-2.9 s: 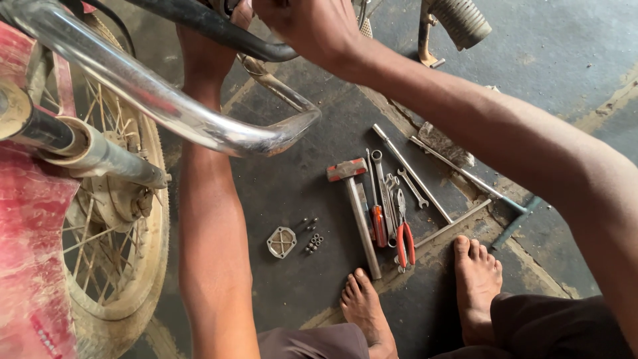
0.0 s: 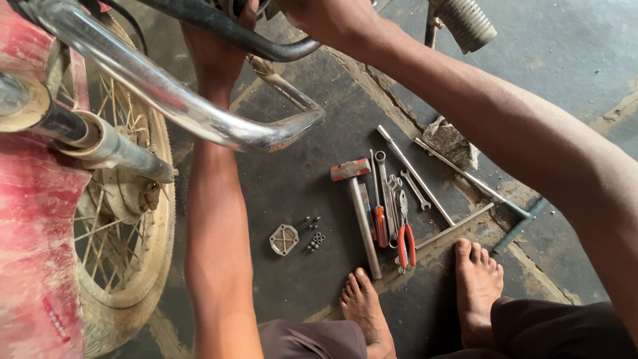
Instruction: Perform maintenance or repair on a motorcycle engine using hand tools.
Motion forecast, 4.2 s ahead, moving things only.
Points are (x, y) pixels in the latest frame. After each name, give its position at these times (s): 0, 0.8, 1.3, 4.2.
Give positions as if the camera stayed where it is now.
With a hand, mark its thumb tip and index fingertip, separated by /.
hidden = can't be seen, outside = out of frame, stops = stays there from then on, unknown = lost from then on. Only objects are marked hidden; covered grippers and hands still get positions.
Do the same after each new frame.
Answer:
left hand: (256, 5)/outside (254, 7)/(231, 4) (251, 16)/outside (247, 25)/(239, 29)
right hand: outside/(288, 4) outside/(276, 11) outside/(273, 14) (403, 135)/(409, 135)

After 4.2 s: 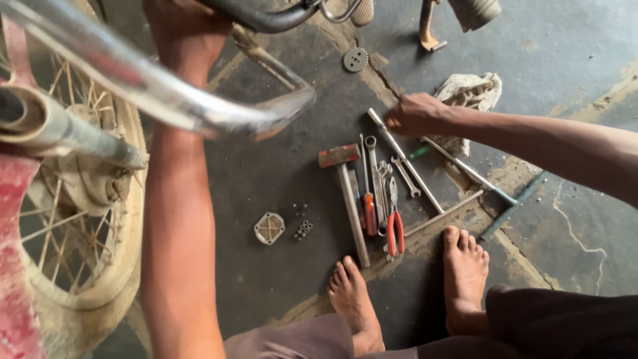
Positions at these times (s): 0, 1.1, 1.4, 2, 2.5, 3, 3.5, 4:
round metal sprocket gear: (355, 60) (309, 150) (297, 174) (289, 191) stops
dirty white rag: (467, 98) (467, 98) (467, 98) (467, 98) (467, 98) (455, 130) (453, 131) (459, 101)
right hand: (390, 124)/(396, 125) (331, 104)/(333, 108) (304, 170)/(290, 172) (331, 137)/(334, 140) (443, 92)/(444, 87) (426, 109)/(422, 105) (440, 115)/(435, 113) (425, 167)/(427, 158)

